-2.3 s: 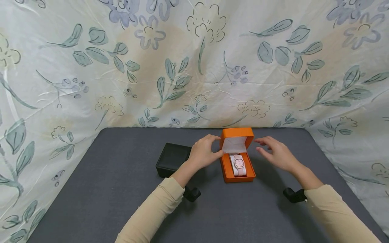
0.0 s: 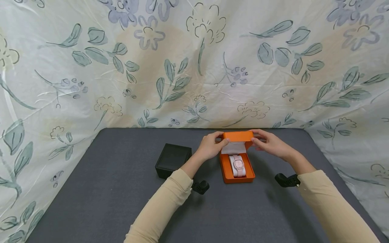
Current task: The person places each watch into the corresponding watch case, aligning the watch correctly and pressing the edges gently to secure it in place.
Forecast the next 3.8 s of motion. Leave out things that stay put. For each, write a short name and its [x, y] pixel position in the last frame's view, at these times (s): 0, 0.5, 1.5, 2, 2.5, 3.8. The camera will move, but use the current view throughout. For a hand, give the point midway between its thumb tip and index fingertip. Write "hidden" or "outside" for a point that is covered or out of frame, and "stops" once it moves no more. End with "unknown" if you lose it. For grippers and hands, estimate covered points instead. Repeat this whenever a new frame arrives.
left hand: [228, 136] [230, 141] [233, 152] [234, 161] [235, 166] [234, 169]
right hand: [251, 135] [252, 140] [253, 152] [253, 161] [254, 166] [254, 169]

